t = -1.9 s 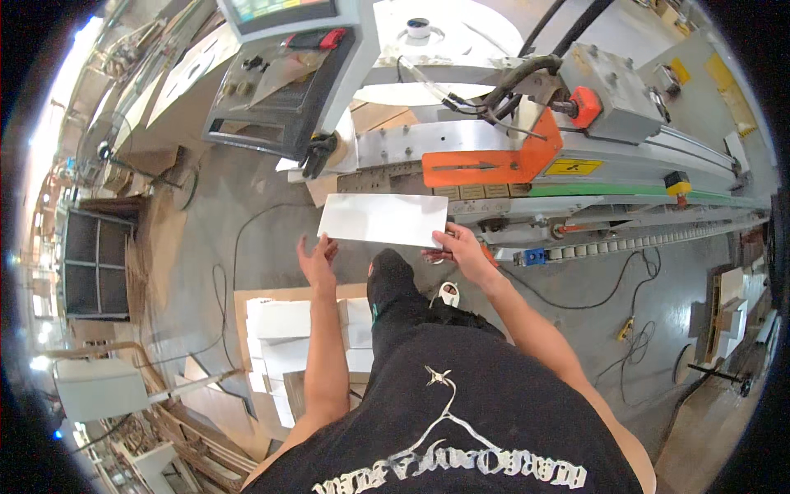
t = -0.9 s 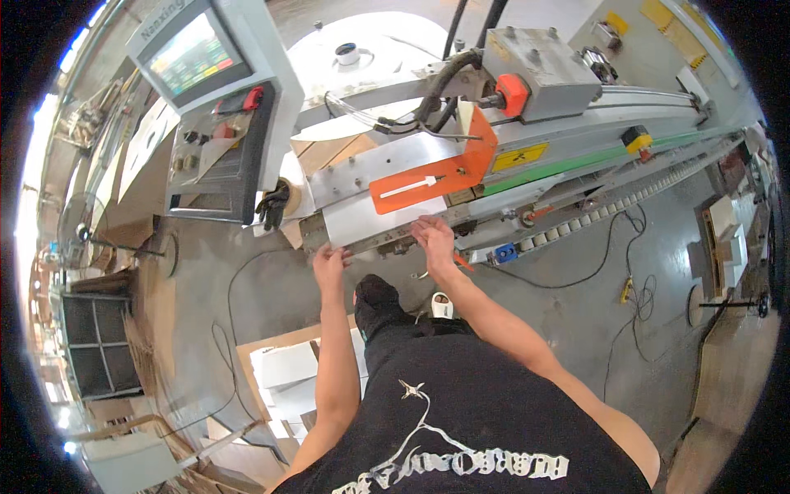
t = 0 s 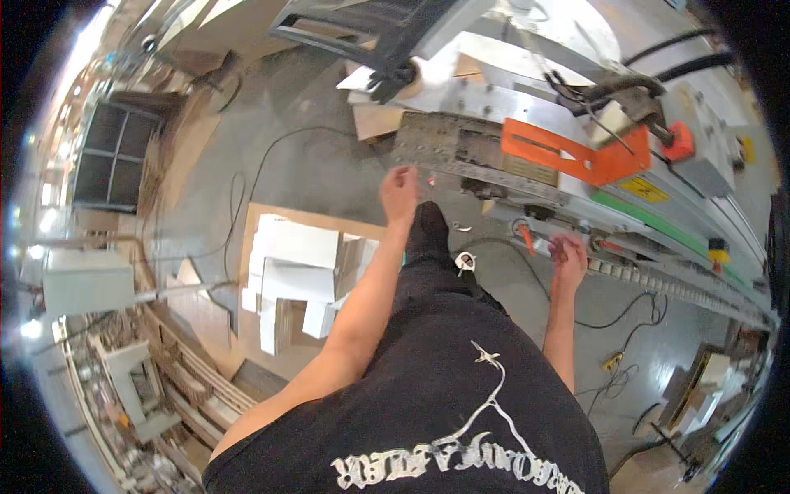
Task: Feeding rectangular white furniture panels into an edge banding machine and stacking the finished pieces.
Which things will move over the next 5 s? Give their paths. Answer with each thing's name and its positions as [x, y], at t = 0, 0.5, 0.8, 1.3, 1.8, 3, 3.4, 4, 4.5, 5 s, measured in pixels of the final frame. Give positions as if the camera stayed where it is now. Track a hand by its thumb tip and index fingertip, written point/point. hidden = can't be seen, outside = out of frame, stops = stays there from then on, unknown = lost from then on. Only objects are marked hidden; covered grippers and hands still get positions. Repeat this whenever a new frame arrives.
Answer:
white rectangular panel: [300, 243] [286, 244] [286, 250] [390, 189] [451, 159] [533, 171] [567, 184] hidden hidden hidden
white rectangular panel: hidden hidden hidden [301, 248] [301, 248] [301, 248] [301, 248] [288, 248] [300, 244] [409, 195]
left hand: [416, 170]/[412, 171] [321, 231]/[290, 256] [314, 242]/[284, 264] [397, 205]/[376, 203] [385, 162]/[374, 157] [479, 177]/[478, 159] [490, 172]/[485, 158] [324, 231]/[296, 259] [319, 236]/[303, 256] [385, 199]/[371, 198]
right hand: [568, 242]/[567, 236] [507, 243]/[501, 238] [485, 237]/[480, 231] [430, 247]/[430, 225] [497, 193]/[490, 191] [555, 204]/[561, 196] [576, 213]/[575, 203] [504, 247]/[498, 241] [481, 253]/[477, 244] [451, 234]/[447, 226]

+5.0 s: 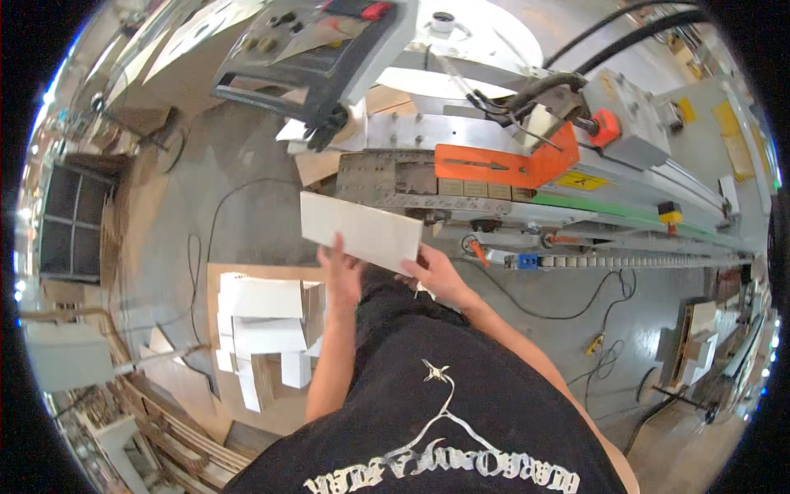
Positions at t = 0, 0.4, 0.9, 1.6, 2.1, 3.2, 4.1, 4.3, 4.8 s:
white rectangular panel: [360, 232] [395, 191] [405, 181] [478, 189] [562, 221] hidden hidden hidden hidden
white rectangular panel: [267, 298] [267, 298] [267, 298] [267, 298] hidden [257, 301] [382, 188] [394, 179] [399, 174]
left hand: [339, 239]/[326, 240] [333, 198]/[319, 193] [340, 196]/[333, 190] [421, 199]/[416, 184] [392, 192]/[390, 187] [294, 289]/[269, 318] [330, 203]/[309, 199] [333, 194]/[313, 188] [341, 201]/[329, 189]
right hand: [406, 263]/[401, 255] [449, 208]/[439, 207] [428, 206]/[421, 198] [498, 209]/[502, 202] [520, 233]/[524, 225] [524, 259]/[530, 245] [429, 209]/[420, 210] [452, 205]/[445, 203] [422, 200]/[419, 191]

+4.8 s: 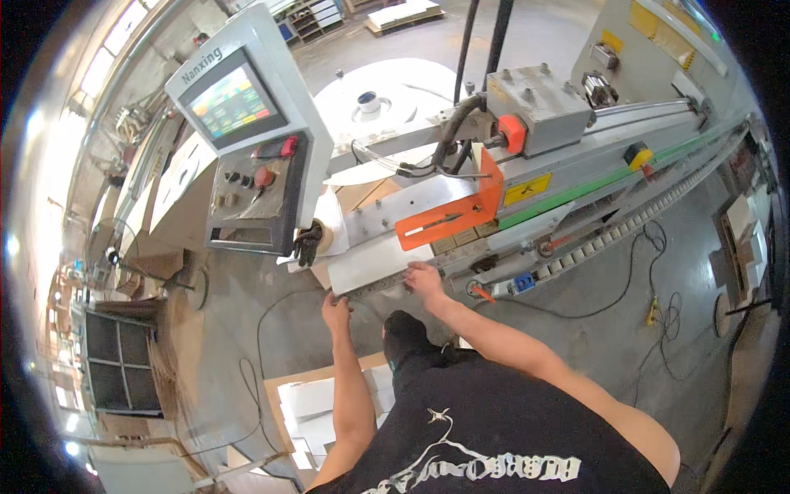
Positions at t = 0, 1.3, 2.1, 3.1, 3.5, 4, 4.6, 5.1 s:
white rectangular panel: [379, 259] [534, 225] hidden hidden hidden hidden hidden hidden
white rectangular panel: [314, 398] [314, 398] [300, 399] [297, 365] [353, 308] [375, 267] [414, 248] [461, 237]
left hand: [346, 297]/[334, 291] [409, 325]/[409, 320] [327, 382]/[318, 411] [302, 361]/[308, 364] [325, 319]/[318, 325] [333, 298]/[329, 295] [375, 278]/[373, 272] [426, 261]/[428, 253]
right hand: [410, 272]/[406, 264] [514, 283]/[517, 272] [523, 272]/[528, 267] [405, 330]/[406, 307] [394, 318]/[393, 318] [425, 292]/[420, 289] [447, 255]/[447, 248] [499, 249]/[502, 241]

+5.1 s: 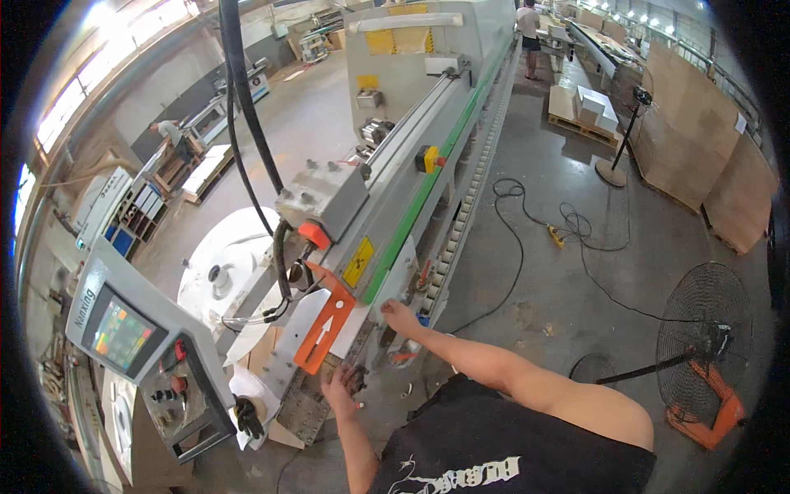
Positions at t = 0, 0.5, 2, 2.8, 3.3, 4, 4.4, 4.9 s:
white rectangular panel: [351, 331] [393, 285] hidden hidden hidden hidden hidden hidden
white rectangular panel: hidden hidden [296, 469] [313, 417] [308, 396] [347, 348] [396, 283] hidden
left hand: [340, 368]/[337, 362] [310, 461]/[301, 462] [303, 474]/[301, 466] [302, 455]/[297, 458] [304, 439]/[296, 438] [339, 385]/[328, 379] [313, 422]/[312, 418] outside
right hand: [384, 316]/[383, 309] [414, 335]/[411, 327] [346, 466]/[328, 457] [344, 397]/[343, 401] [335, 393]/[331, 390] [372, 333]/[368, 324] [408, 319]/[407, 307] [420, 338]/[410, 323]

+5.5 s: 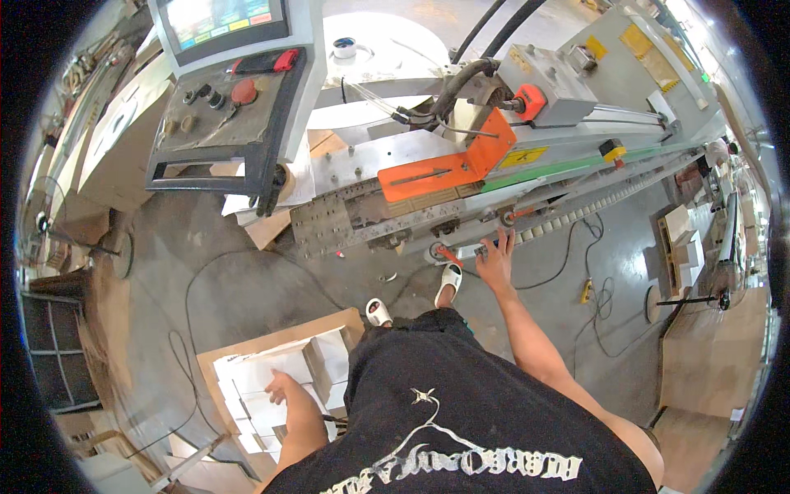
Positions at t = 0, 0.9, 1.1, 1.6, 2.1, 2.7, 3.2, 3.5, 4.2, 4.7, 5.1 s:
white rectangular panel: [270, 373] [259, 382] [265, 322] [335, 248] [340, 223] [368, 209] [424, 201] [508, 197] hidden hidden hidden
white rectangular panel: hidden hidden hidden [268, 405] [268, 405] [268, 405] [268, 405] [268, 405] [273, 399] [275, 411] [229, 364]
left hand: [273, 367]/[269, 390] [241, 380]/[246, 378] [247, 325]/[253, 314] [276, 267]/[269, 263] [289, 266]/[282, 259] [321, 250]/[313, 241] [390, 232]/[383, 215] [327, 255]/[329, 254] [297, 379]/[294, 412] [288, 408]/[300, 410] [245, 372]/[244, 362]
right hand: [482, 256]/[485, 241] [438, 262]/[440, 252] [344, 317]/[332, 290] [372, 253]/[369, 252] [370, 251]/[365, 241] [397, 226]/[398, 216] [464, 206]/[465, 198] [489, 241]/[489, 234] [483, 254]/[482, 250] [480, 254]/[481, 248] [384, 264]/[383, 255]

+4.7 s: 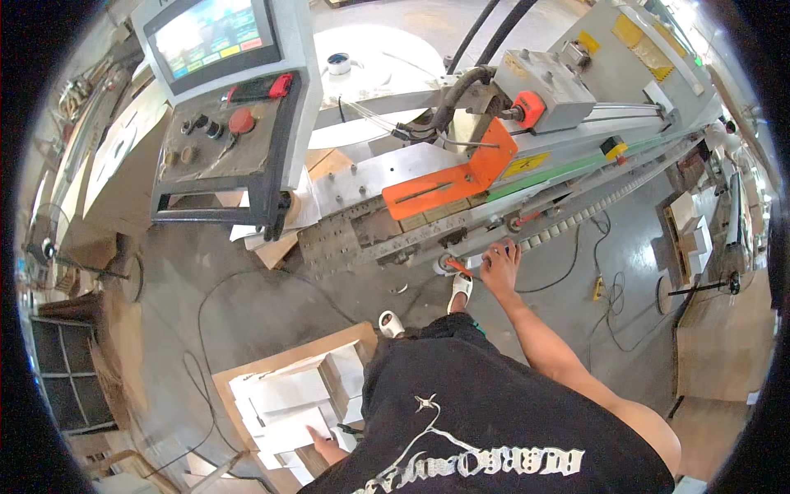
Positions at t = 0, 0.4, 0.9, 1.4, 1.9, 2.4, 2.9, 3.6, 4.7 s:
white rectangular panel: [294, 430] [246, 388] [345, 278] [358, 247] [358, 238] [394, 221] [447, 211] hidden hidden
white rectangular panel: hidden hidden [302, 427] [302, 427] [302, 427] [302, 427] [302, 427] [288, 426] [269, 444]
left hand: [307, 426]/[319, 427] [263, 394]/[261, 385] [320, 297]/[322, 294] [306, 294]/[299, 290] [308, 282]/[300, 275] [346, 263]/[336, 252] [409, 244]/[398, 226] [309, 405]/[304, 423] [285, 448]/[283, 442]
right hand: [487, 264]/[489, 257] [392, 283]/[392, 273] [384, 290]/[381, 294] [416, 263]/[412, 259] [385, 256]/[378, 246] [428, 232]/[426, 223] [484, 217]/[483, 208] [492, 263]/[493, 252] [457, 270]/[457, 258]

